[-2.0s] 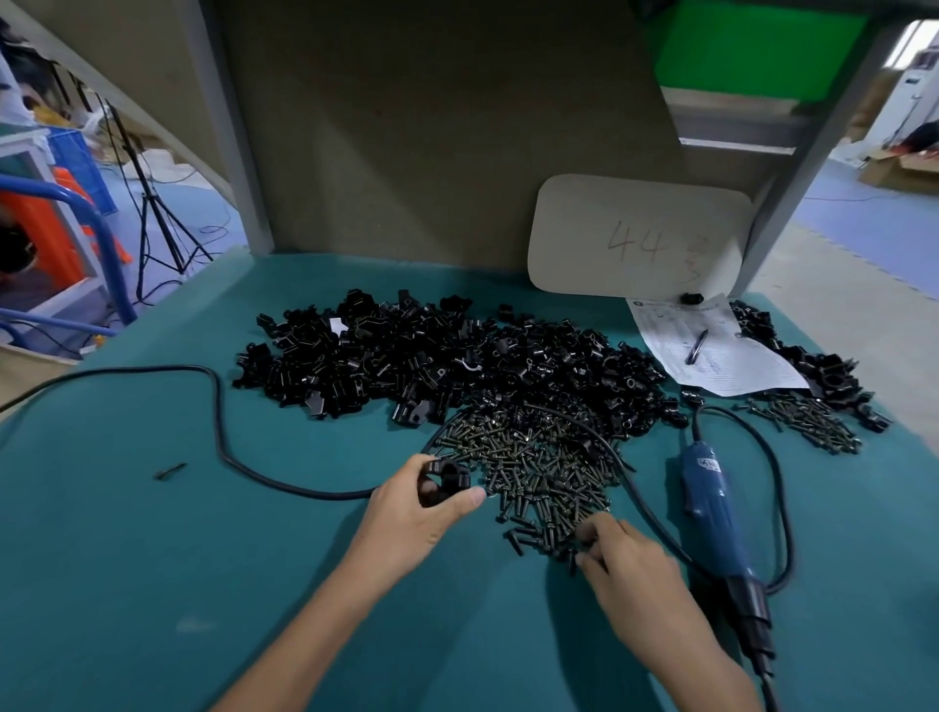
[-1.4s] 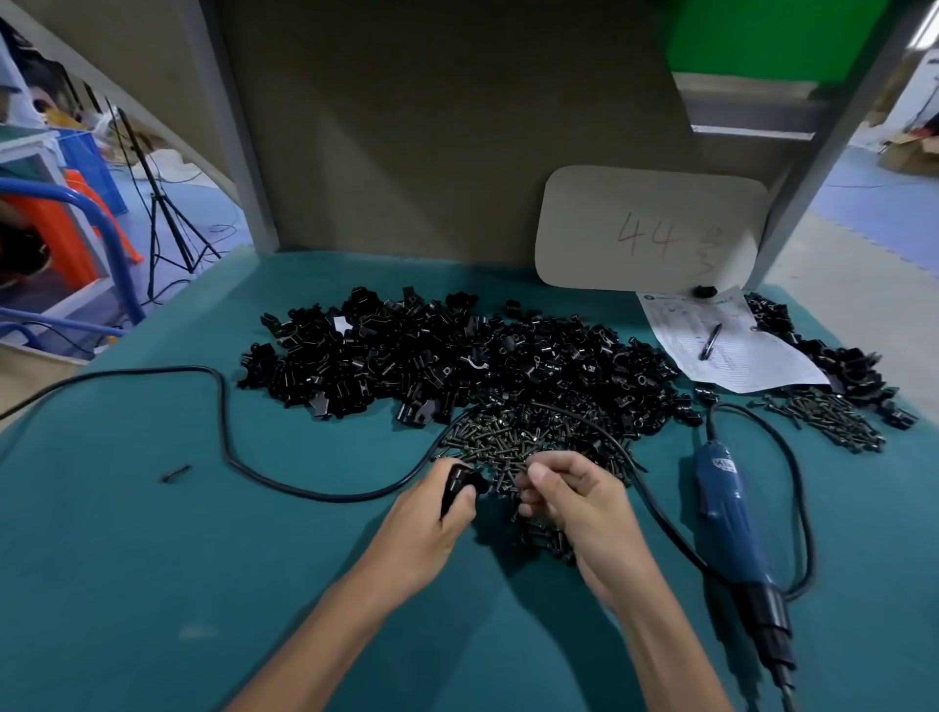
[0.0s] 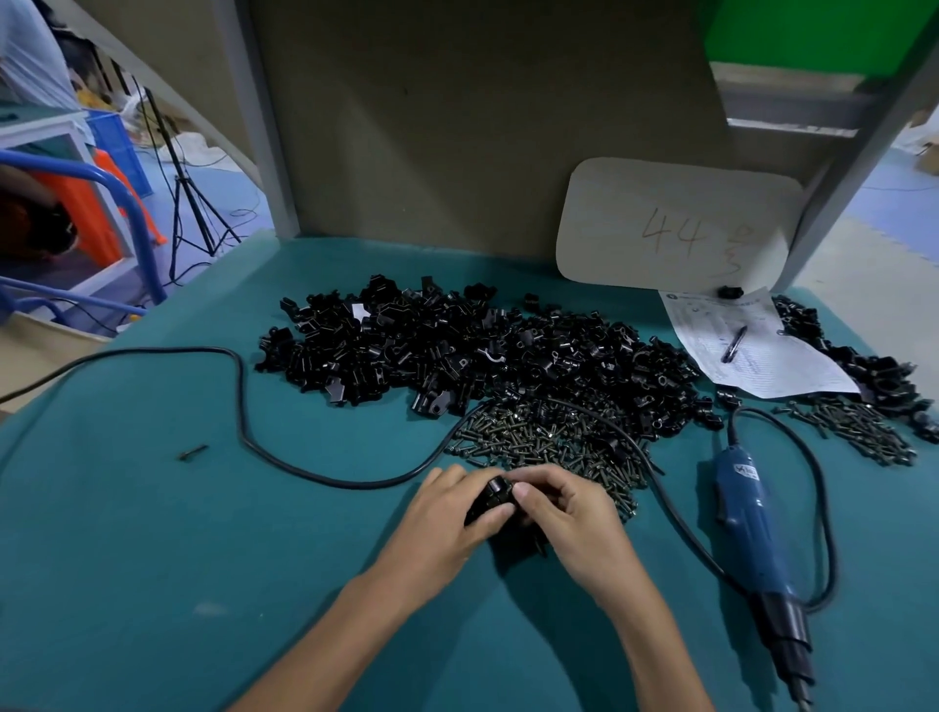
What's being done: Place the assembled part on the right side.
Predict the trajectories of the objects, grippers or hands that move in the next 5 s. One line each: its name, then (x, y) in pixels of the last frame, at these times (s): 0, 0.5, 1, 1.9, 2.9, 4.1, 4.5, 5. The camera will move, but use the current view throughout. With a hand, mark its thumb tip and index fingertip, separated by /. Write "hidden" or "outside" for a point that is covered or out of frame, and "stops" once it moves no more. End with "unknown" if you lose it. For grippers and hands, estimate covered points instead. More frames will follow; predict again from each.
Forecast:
blue electric screwdriver: (763, 552) (763, 552) (767, 532) (662, 479) (668, 478) (663, 486) stops
black clamp assembly: (489, 499) (493, 505) (484, 503) (496, 518) (495, 531) stops
small dark screw: (509, 487) (508, 484) (505, 491) (513, 510) (511, 517) hidden hidden hidden
left hand: (510, 500)/(512, 467) (511, 507)/(515, 470) (503, 497)/(499, 491) (511, 522)/(496, 514) (514, 525)/(489, 535) (531, 540)/(503, 516) (530, 540)/(500, 520) (529, 542)/(493, 534)
right hand: (518, 489)/(504, 478) (510, 474)/(528, 513) (726, 506)/(777, 499) (712, 451)/(664, 453) (709, 456)/(667, 455) (699, 457)/(650, 463) stops

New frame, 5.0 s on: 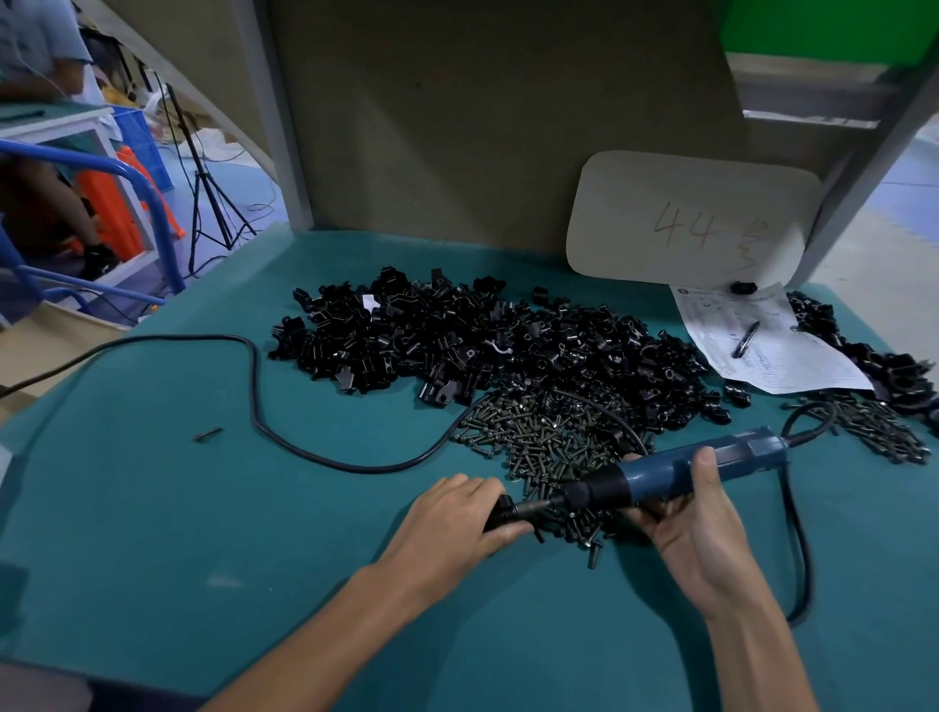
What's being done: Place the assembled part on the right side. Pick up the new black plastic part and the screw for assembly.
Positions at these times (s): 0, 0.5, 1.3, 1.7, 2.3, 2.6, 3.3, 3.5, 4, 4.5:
blue electric screwdriver: (663, 474) (668, 468) (715, 531) stops
black clamp assembly: (499, 512) (484, 525) (639, 520) outside outside stops
black plastic clamp half: hidden hidden hidden hidden (439, 393) (442, 391) (456, 407) (467, 435) (483, 483) (496, 464)
black plastic clamp half: hidden hidden hidden hidden hidden hidden (592, 445) (580, 465) (556, 466) (522, 457)
left hand: (530, 528)/(495, 519) (520, 521)/(488, 544) (623, 520)/(617, 500) (588, 472)/(587, 460) (386, 385)/(379, 369) (459, 400)/(444, 364) (468, 398)/(479, 391) (494, 457)/(475, 424) (501, 474)/(498, 453) (524, 466)/(522, 430)
right hand: (700, 449)/(652, 456) (730, 442)/(675, 434) (605, 524)/(614, 460) outside (889, 547)/(926, 517) (649, 412)/(617, 381) (591, 437)/(579, 429) (578, 445)/(572, 439) (559, 474)/(554, 436) (540, 461)/(529, 437)

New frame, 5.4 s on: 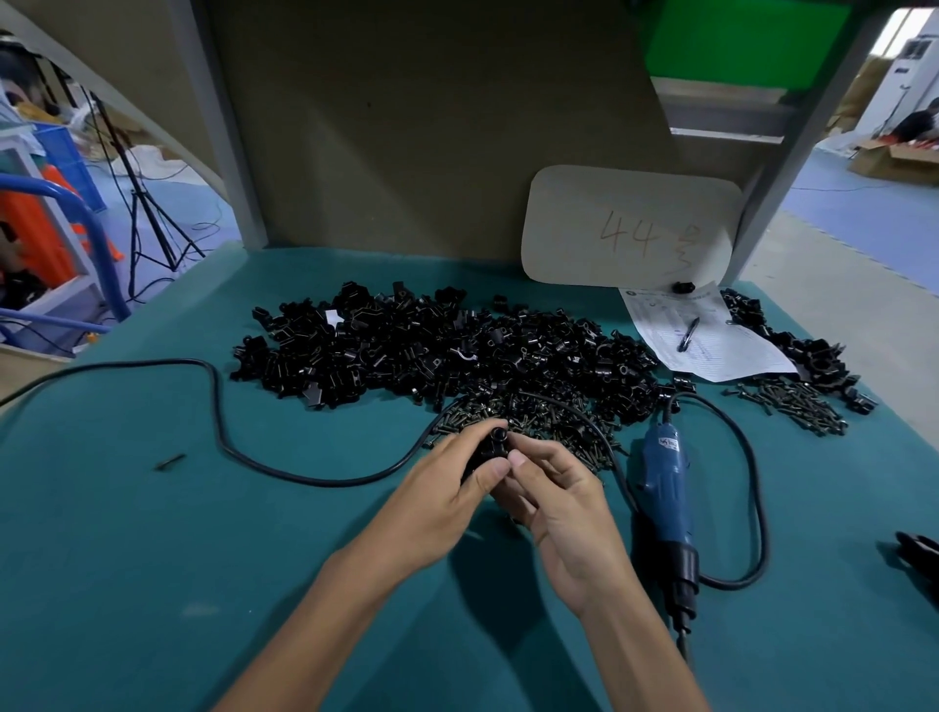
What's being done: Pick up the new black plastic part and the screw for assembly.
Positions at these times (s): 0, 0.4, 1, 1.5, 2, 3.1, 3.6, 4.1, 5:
black plastic clamp half: (484, 452) (487, 453) (485, 457) (464, 461) (466, 468) stops
black plastic clamp half: (499, 445) (500, 445) (495, 450) (473, 456) (473, 462) stops
small dark screw: hidden hidden hidden (513, 434) (507, 437) (491, 476) (487, 461) stops
left hand: (505, 457)/(505, 416) (506, 458)/(509, 430) (506, 462)/(511, 437) (476, 468)/(472, 442) (475, 476)/(470, 444) (472, 471)/(465, 443) (475, 476)/(470, 446) stops
right hand: (514, 454)/(503, 436) (512, 455)/(503, 437) (509, 460)/(499, 443) (530, 438)/(510, 419) (508, 433)/(506, 438) (499, 481)/(494, 469) (495, 449)/(492, 442) (485, 457)/(482, 451) (486, 462)/(483, 470)

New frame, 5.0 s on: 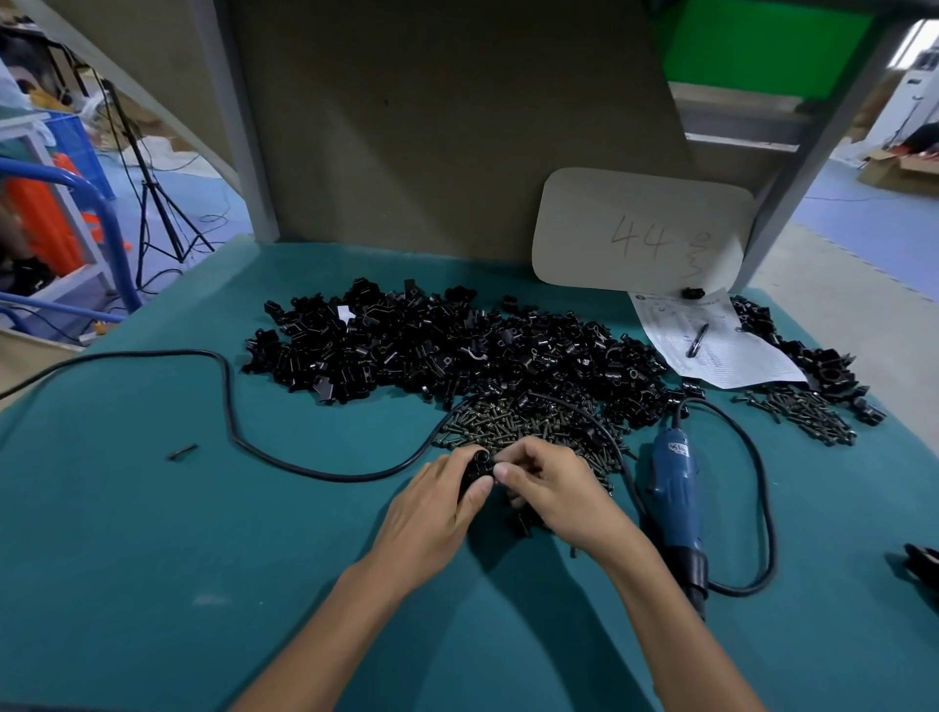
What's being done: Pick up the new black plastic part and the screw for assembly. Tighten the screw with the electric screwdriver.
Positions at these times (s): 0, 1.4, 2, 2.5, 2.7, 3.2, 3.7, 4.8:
blue electric screwdriver: (679, 515) (647, 460) (644, 459) (638, 456) (639, 459) (635, 462) stops
black plastic clamp half: (475, 471) (487, 486) (488, 494) (481, 490) stops
black plastic clamp half: (484, 465) (497, 482) (498, 488) (490, 484) stops
small dark screw: (494, 465) (512, 481) (509, 491) (503, 488) (505, 488) hidden hidden hidden
left hand: (487, 477)/(482, 449) (502, 490)/(497, 465) (505, 496)/(497, 478) (501, 494)/(495, 485) (501, 494)/(495, 477) (499, 493)/(492, 477) (499, 495)/(491, 481) (493, 494)/(484, 490)
right hand: (497, 462)/(494, 469) (692, 431)/(648, 434) (672, 431)/(639, 434) (672, 430)/(628, 430) (683, 437)/(630, 431) (674, 438)/(625, 436) stops

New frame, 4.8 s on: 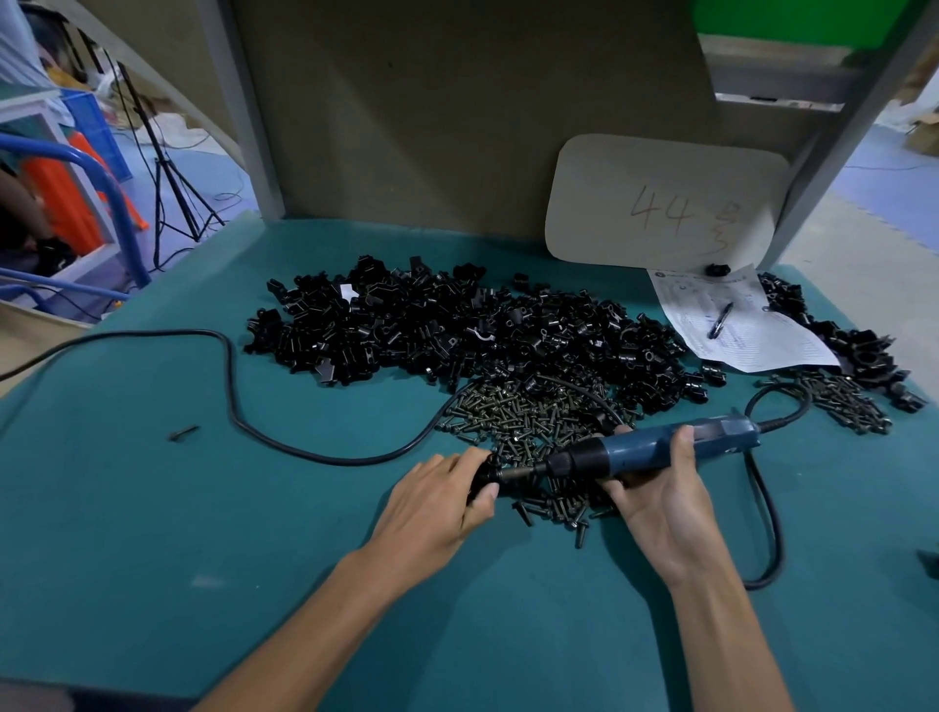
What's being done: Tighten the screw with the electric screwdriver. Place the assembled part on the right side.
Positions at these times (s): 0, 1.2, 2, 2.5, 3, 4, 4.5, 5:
blue electric screwdriver: (641, 449) (706, 503) (706, 503) (706, 503) (706, 503) (717, 490) (668, 469) (674, 471)
black plastic clamp half: (483, 476) (453, 459) (472, 481) (476, 489) (480, 490) (475, 484) (487, 430) (466, 458)
black plastic clamp half: (490, 470) (468, 454) (483, 475) (485, 483) (489, 484) (483, 478) (494, 425) (474, 455)
small dark screw: hidden (579, 514) (574, 520) (502, 470) (500, 480) (496, 478) (492, 467) (488, 456)
left hand: (494, 481)/(486, 477) (469, 444)/(447, 478) (494, 487)/(488, 452) (496, 489)/(498, 456) (499, 495)/(497, 459) (496, 485)/(486, 475) (502, 421)/(476, 448) (482, 467)/(466, 452)
right hand: (687, 425)/(636, 419) (586, 514)/(574, 499) (578, 516)/(575, 518) (512, 473)/(503, 464) (506, 481)/(499, 477) (679, 473)/(698, 467) (714, 430)/(663, 433) (717, 435)/(674, 438)

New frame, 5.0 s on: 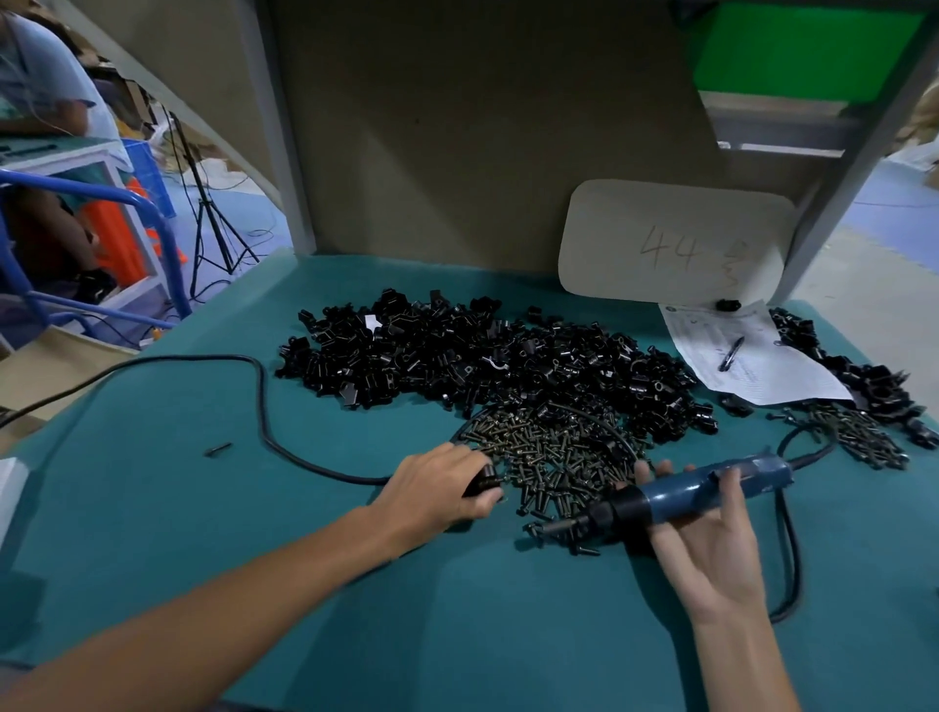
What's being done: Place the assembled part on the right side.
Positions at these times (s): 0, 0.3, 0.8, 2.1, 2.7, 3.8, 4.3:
blue electric screwdriver: (679, 495) (662, 482) (641, 479) (632, 481) (628, 482) (671, 494) (678, 516)
black plastic clamp half: (480, 480) (474, 498) (476, 500) (477, 502) (478, 501) (479, 489) (571, 462)
black plastic clamp half: (487, 477) (483, 494) (483, 497) (484, 499) (485, 498) (488, 485) (579, 464)
small dark screw: (500, 479) (498, 498) (498, 498) hidden hidden hidden hidden
left hand: (495, 488)/(479, 475) (491, 507)/(473, 492) (492, 508)/(471, 496) (487, 507)/(462, 494) (487, 508)/(461, 497) (493, 494)/(471, 480) (577, 477)/(568, 437)
right hand: (723, 463)/(682, 465) (710, 457)/(664, 446) (684, 451)/(636, 447) (665, 456)/(630, 449) (664, 456)/(626, 450) (641, 483)/(681, 485) (541, 454)/(554, 429)

